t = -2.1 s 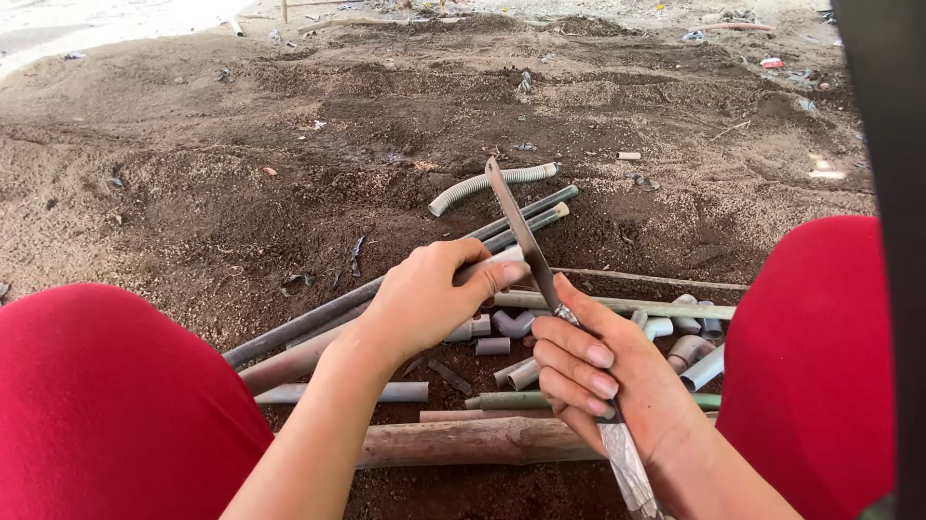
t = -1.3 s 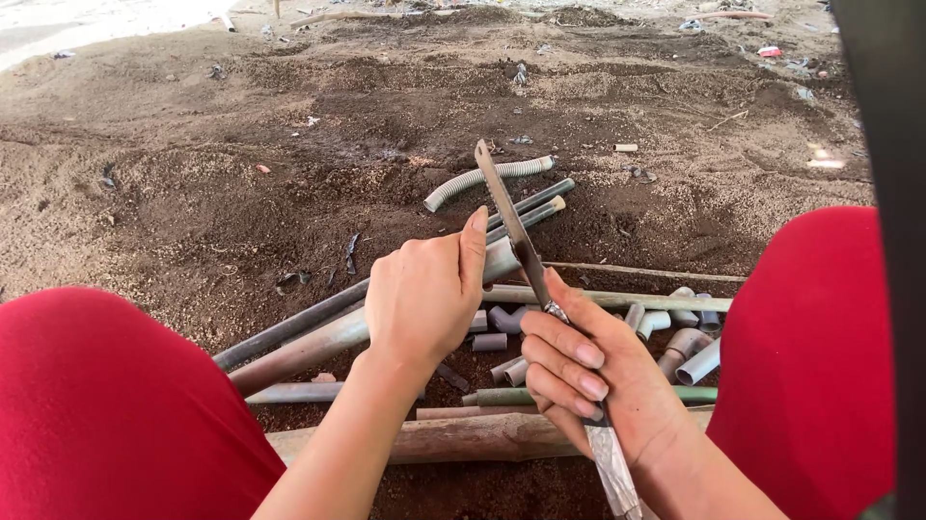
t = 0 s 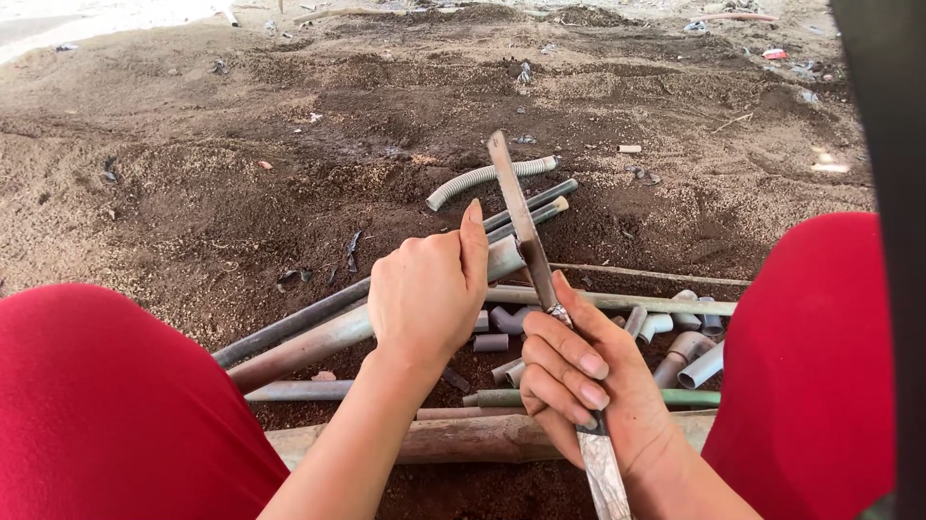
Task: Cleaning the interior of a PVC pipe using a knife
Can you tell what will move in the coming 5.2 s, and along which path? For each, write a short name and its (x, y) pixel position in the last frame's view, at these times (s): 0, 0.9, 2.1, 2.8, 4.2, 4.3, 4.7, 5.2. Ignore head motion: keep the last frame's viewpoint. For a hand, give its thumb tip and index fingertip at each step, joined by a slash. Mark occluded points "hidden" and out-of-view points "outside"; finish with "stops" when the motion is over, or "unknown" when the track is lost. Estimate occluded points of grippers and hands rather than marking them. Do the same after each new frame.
serrated knife with taped handle: (558, 315) (565, 303) (564, 307) (511, 287) (549, 299) (549, 300) (534, 297) (553, 314)
long curved gray PVC pipe: (297, 354) (294, 366) (293, 368) (297, 357) (291, 368) (291, 369) stops
left hand: (479, 216)/(458, 282) (490, 242)/(490, 265) (527, 264)/(491, 275) (489, 222)/(481, 266) (512, 206)/(497, 291) (513, 207)/(505, 293) (512, 221)/(491, 295) (505, 209)/(521, 299)
right hand: (560, 280)/(588, 344) (568, 263)/(525, 264) (564, 264)/(541, 293) (515, 292)/(499, 238) (541, 280)/(507, 260) (537, 280)/(512, 270) (527, 290)/(507, 274) (546, 287)/(512, 275)

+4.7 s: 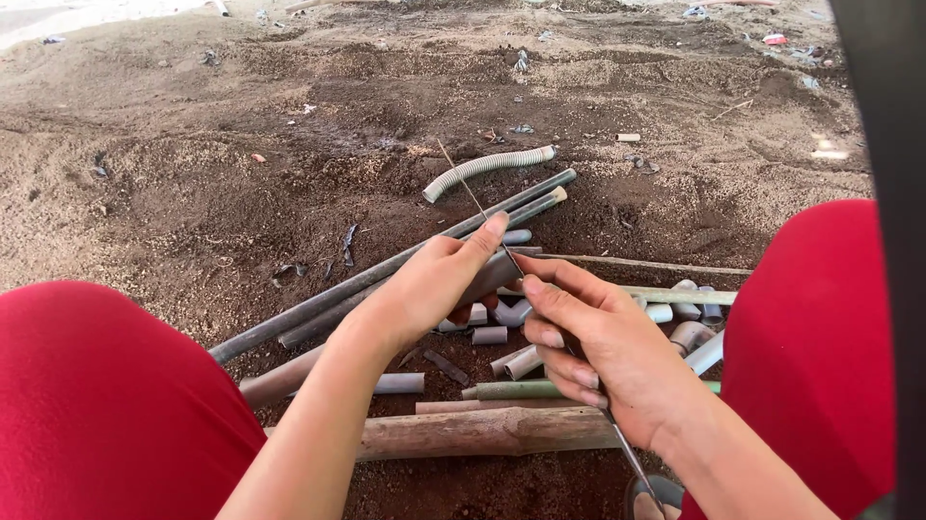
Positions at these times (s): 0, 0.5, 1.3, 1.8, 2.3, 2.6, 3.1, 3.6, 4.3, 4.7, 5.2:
serrated knife with taped handle: (531, 292) (551, 309) (546, 305) (554, 304) (541, 313) (540, 316) (532, 320) (538, 319) (529, 321) (541, 317) (539, 317)
left hand: (508, 215)/(488, 290) (501, 203)/(518, 294) (512, 209)/(513, 298) (488, 193)/(478, 289) (503, 201)/(493, 322) (497, 203)/(494, 311) (508, 211)/(483, 311) (505, 210)/(482, 318) (494, 215)/(480, 303) (484, 205)/(497, 312) (480, 201)/(476, 282)
right hand: (524, 285)/(503, 269) (543, 282)/(509, 270) (541, 286)/(514, 267) (543, 278)/(514, 262) (535, 293)/(504, 284) (535, 308)/(499, 276) (524, 304)/(497, 277) (521, 287)/(515, 291) (507, 289)/(501, 291) (529, 288)/(531, 291) (525, 288)/(491, 267)

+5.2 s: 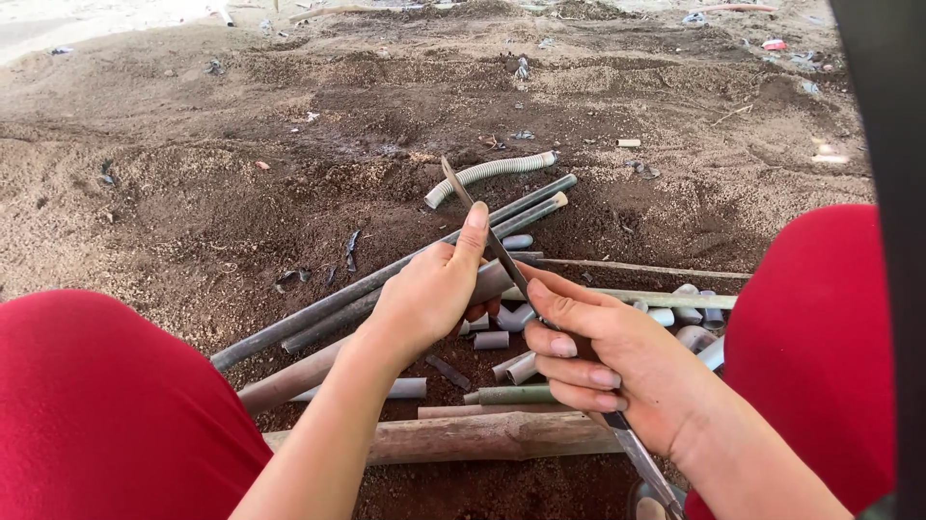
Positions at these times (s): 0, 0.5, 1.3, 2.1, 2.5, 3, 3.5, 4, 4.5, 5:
serrated knife with taped handle: (544, 321) (535, 310) (539, 312) (527, 293) (535, 319) (530, 319) (538, 322) (538, 325) (530, 325) (533, 316)
long curved gray PVC pipe: (289, 381) (299, 374) (298, 357) (299, 361) (293, 374) (292, 387) (286, 390) (290, 389) (294, 388) (288, 374)
left hand: (485, 206)/(480, 286) (492, 227)/(477, 302) (463, 206)/(465, 280) (494, 211)/(477, 291) (492, 202)/(472, 304) (500, 213)/(488, 298) (503, 212)/(526, 291) (509, 208)/(488, 309) (501, 210)/(490, 318) (486, 194)/(480, 300)
right hand: (529, 293)/(495, 271) (519, 289)/(495, 266) (520, 277)/(493, 260) (518, 285)/(499, 245) (518, 292)/(491, 254) (513, 296)/(499, 305) (523, 294)/(493, 299) (522, 292)/(543, 313) (512, 293)/(505, 298) (517, 286)/(539, 308)

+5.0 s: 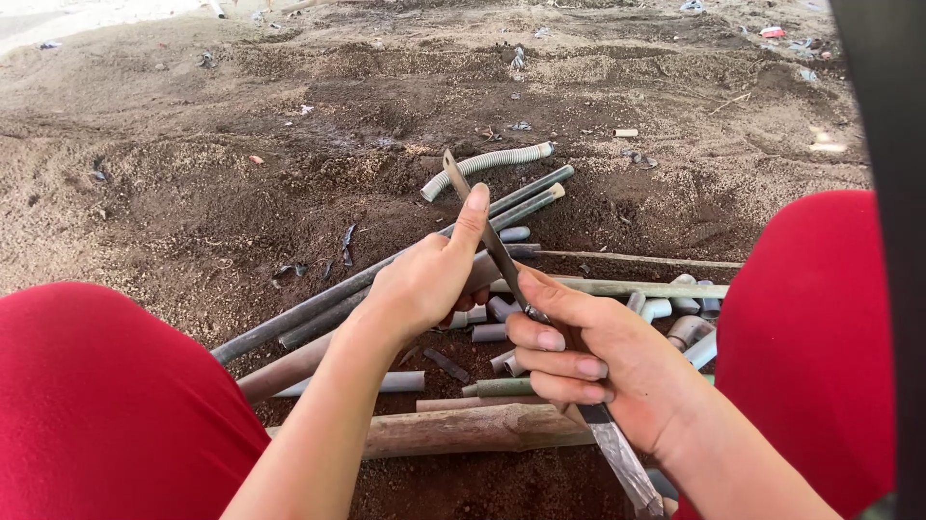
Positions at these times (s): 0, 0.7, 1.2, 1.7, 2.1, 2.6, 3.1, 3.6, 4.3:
left hand: (485, 188)/(480, 295) (497, 207)/(473, 284) (504, 202)/(474, 298) (502, 199)/(470, 309) (500, 196)/(478, 290) (501, 195)/(470, 299) (508, 204)/(465, 297) (503, 203)/(468, 300) (517, 204)/(445, 275)
right hand: (516, 281)/(539, 302) (515, 281)/(523, 295) (519, 286)/(491, 279) (517, 284)/(507, 288) (512, 286)/(488, 267) (515, 286)/(489, 266) (511, 277)/(519, 298) (512, 278)/(526, 301) (524, 274)/(537, 312)

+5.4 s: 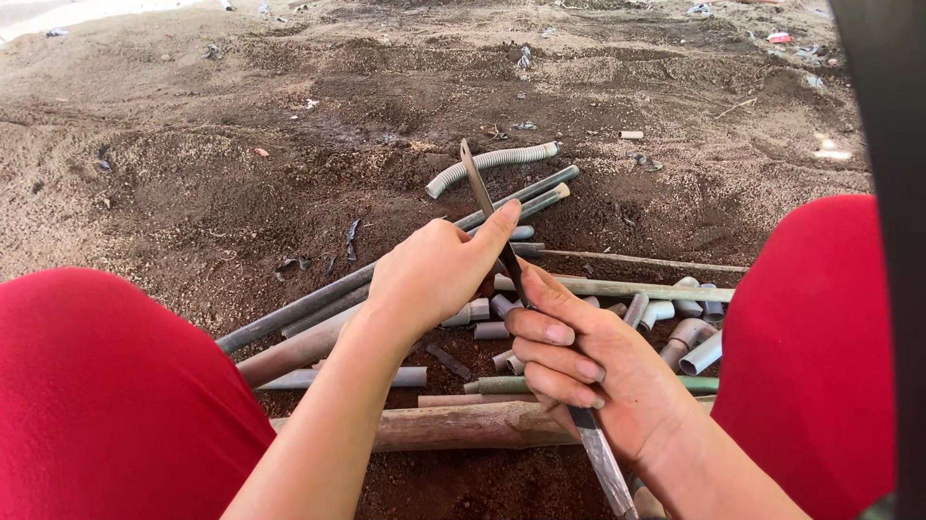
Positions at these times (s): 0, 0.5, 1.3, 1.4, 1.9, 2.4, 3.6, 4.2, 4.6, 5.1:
serrated knife with taped handle: (530, 303) (532, 307) (527, 302) (528, 301) (576, 318) (599, 328) (615, 291) (647, 298) (655, 226) (580, 319)
long curved gray PVC pipe: (291, 352) (293, 352) (291, 342) (288, 345) (274, 359) (274, 332) (332, 351) (357, 356) (373, 294) (342, 214)
left hand: (518, 201)/(469, 288) (524, 206)/(467, 283) (523, 186)/(456, 270) (508, 178)/(448, 257) (489, 204)/(463, 282) (484, 215)/(452, 230) (578, 305)/(582, 250) (526, 320)/(513, 356) (500, 254)/(533, 254) (430, 220)/(446, 232)
right hand: (530, 274)/(537, 297) (525, 278)/(533, 293) (526, 281)/(505, 262) (528, 281)/(529, 284) (562, 264)/(547, 245) (568, 297)/(552, 283) (595, 221)/(581, 275) (610, 246)/(630, 268) (631, 170)/(604, 187) (545, 278)/(520, 285)

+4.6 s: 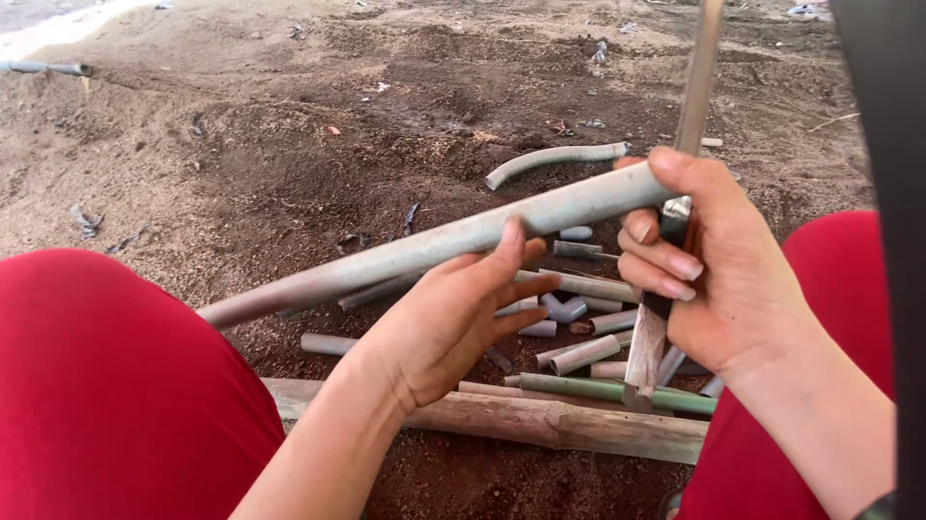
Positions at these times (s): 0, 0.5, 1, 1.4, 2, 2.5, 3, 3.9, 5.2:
serrated knife with taped handle: (676, 214) (592, 305) (587, 338) (566, 364) (560, 367) (560, 353) (551, 367) (549, 349) (547, 361)
long curved gray PVC pipe: (391, 260) (368, 187) (333, 163) (325, 175) (346, 166) (358, 173) (361, 175) (367, 174) (342, 197)
left hand: (516, 230)/(550, 236) (453, 200)/(468, 213) (362, 180)/(379, 181) (381, 195)/(386, 198) (403, 186)/(420, 200) (420, 208)/(430, 221) (434, 226)/(439, 228) (405, 204)/(418, 199) (400, 226)/(398, 239)
right hand: (656, 155)/(627, 171) (560, 262)/(535, 268) (566, 343)/(547, 349) (556, 372)/(527, 369) (544, 361)/(530, 387) (543, 357)/(538, 369) (539, 372)/(531, 380) (533, 357)/(544, 378) (546, 370)/(566, 391)

